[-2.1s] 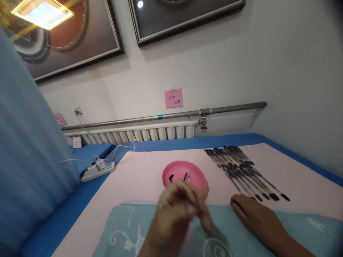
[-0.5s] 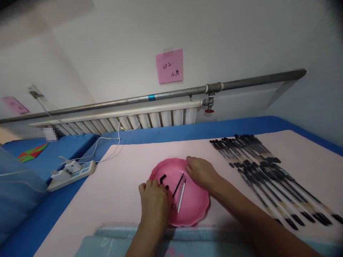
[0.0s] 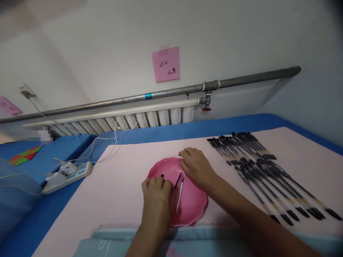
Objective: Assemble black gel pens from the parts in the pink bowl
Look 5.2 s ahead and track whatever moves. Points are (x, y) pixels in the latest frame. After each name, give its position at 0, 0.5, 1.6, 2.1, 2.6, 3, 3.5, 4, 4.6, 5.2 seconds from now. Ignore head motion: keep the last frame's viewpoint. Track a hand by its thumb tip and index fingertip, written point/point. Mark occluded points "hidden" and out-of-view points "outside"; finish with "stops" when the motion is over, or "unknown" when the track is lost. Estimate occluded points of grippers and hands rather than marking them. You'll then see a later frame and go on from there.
clear pen barrel: hidden hidden hidden (175, 196) (153, 168) (164, 176) (167, 176) (160, 175) (161, 178) (159, 182)
black ink refill: (177, 181) hidden (172, 183) (174, 175) (176, 167) (163, 157) (187, 139) (179, 151) (178, 153) (178, 156)
white pen refill: (180, 196) hidden (166, 178) (167, 200) stops
left hand: (172, 187)/(173, 188) (176, 195)/(176, 196) (175, 196)/(176, 196) (168, 198)/(168, 197) (148, 172)/(151, 175) (169, 183)/(173, 186) (168, 185)/(173, 182) (159, 185)/(164, 184) (159, 187)/(163, 186) (157, 186)/(161, 188)
right hand: (183, 160)/(180, 159) (172, 179)/(167, 181) (178, 183)/(176, 183) (182, 182)/(178, 183) (190, 167)/(185, 170) (169, 170)/(167, 173) (181, 148)/(178, 147) (189, 146)/(180, 143) (189, 147)/(178, 145) (190, 148)/(177, 145)

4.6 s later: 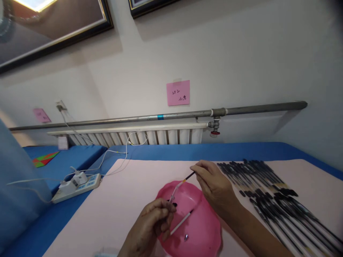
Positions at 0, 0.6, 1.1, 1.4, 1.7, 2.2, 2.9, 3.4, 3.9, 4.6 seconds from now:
clear pen barrel: (171, 201) (169, 205) (169, 205) (151, 188) (144, 186) (148, 187) (148, 190) (149, 192) (150, 193) (152, 194)
black ink refill: (189, 176) (189, 179) (174, 197) (150, 181) (142, 181) (146, 183) (144, 187) (144, 190) (144, 192) (146, 194)
left hand: (169, 211)/(173, 211) (167, 209)/(171, 212) (169, 205)/(172, 209) (154, 191)/(156, 190) (149, 188)/(147, 184) (151, 188)/(152, 185) (153, 187)/(152, 189) (154, 189)/(151, 192) (156, 190)/(152, 191) (159, 190)/(155, 193)
right hand: (199, 171)/(189, 168) (200, 172)/(188, 168) (187, 191)/(170, 185) (190, 184)/(179, 179) (177, 206)/(169, 208) (174, 208)/(173, 216) (174, 223)/(168, 226) (172, 192)/(170, 190) (170, 194)/(171, 194) (173, 195)/(170, 195)

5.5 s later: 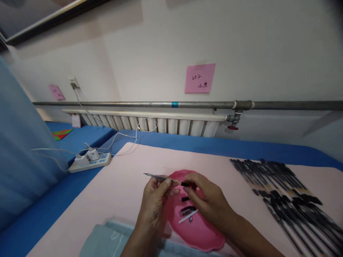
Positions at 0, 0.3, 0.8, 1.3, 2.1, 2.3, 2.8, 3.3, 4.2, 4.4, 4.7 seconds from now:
clear pen barrel: (165, 179) (165, 180) (164, 179) (163, 180) (190, 191) (190, 190) (185, 194) (181, 197) (166, 185) (169, 186) (171, 188)
black ink refill: (159, 178) (159, 177) (159, 177) (161, 173) (192, 186) (191, 185) (186, 189) (182, 194) (167, 180) (170, 181) (172, 183)
black pen end plug: (184, 184) (184, 186) (184, 186) (171, 199) hidden hidden hidden hidden hidden hidden hidden
black rubber grip sleeve: (185, 199) (185, 199) (185, 199) (183, 200) (198, 170) (198, 170) (192, 173) (187, 179) (170, 171) (172, 172) (175, 175)
pen cap with black clip: (188, 211) (188, 211) (188, 211) (188, 211) (188, 211) (188, 211) (188, 211) (188, 211) (188, 211) (185, 210) (186, 201)
left hand: (173, 177)/(168, 178) (174, 177)/(169, 179) (173, 177)/(169, 178) (169, 177)/(168, 176) (194, 190)/(196, 198) (192, 189)/(195, 198) (185, 182)/(185, 194) (184, 181)/(183, 192) (169, 173)/(170, 178) (172, 175)/(172, 181) (175, 178)/(173, 185)
right hand: (187, 186)/(183, 185) (186, 187)/(181, 181) (186, 189)/(180, 188) (188, 195)/(184, 199) (201, 166)/(199, 163) (201, 167)/(199, 164) (191, 173)/(190, 168) (186, 181)/(185, 175) (193, 204)/(188, 208) (190, 209)/(185, 213) (187, 200)/(185, 205)

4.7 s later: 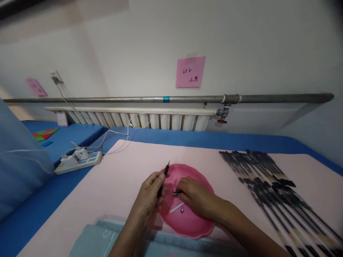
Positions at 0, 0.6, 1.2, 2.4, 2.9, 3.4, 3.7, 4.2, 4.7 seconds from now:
clear pen barrel: (162, 183) (163, 183) (174, 189) (174, 188) (177, 187) (176, 185) (176, 185) (175, 184) (172, 186)
black ink refill: (164, 178) (165, 179) (176, 185) hidden hidden hidden hidden hidden hidden
black rubber grip sleeve: (167, 169) (168, 171) (179, 179) (178, 178) (180, 180) (179, 178) stops
silver pen tip cone: (182, 211) (184, 187) (185, 166) (180, 171) (182, 174) (181, 171) stops
left hand: (166, 173)/(165, 179) (166, 173)/(167, 179) (177, 179)/(177, 187) (178, 177)/(180, 186) (180, 180)/(181, 190) (177, 179)/(179, 188) (177, 179)/(179, 189) (177, 179)/(178, 188) (176, 181)/(180, 188)
right hand: (179, 193)/(177, 197) (184, 211)/(179, 218) (189, 163)/(186, 162) (181, 169)/(179, 174) (181, 169)/(181, 173) (181, 170)/(180, 170) (181, 171)/(179, 170) (182, 172)/(178, 168) (181, 172)/(182, 174)

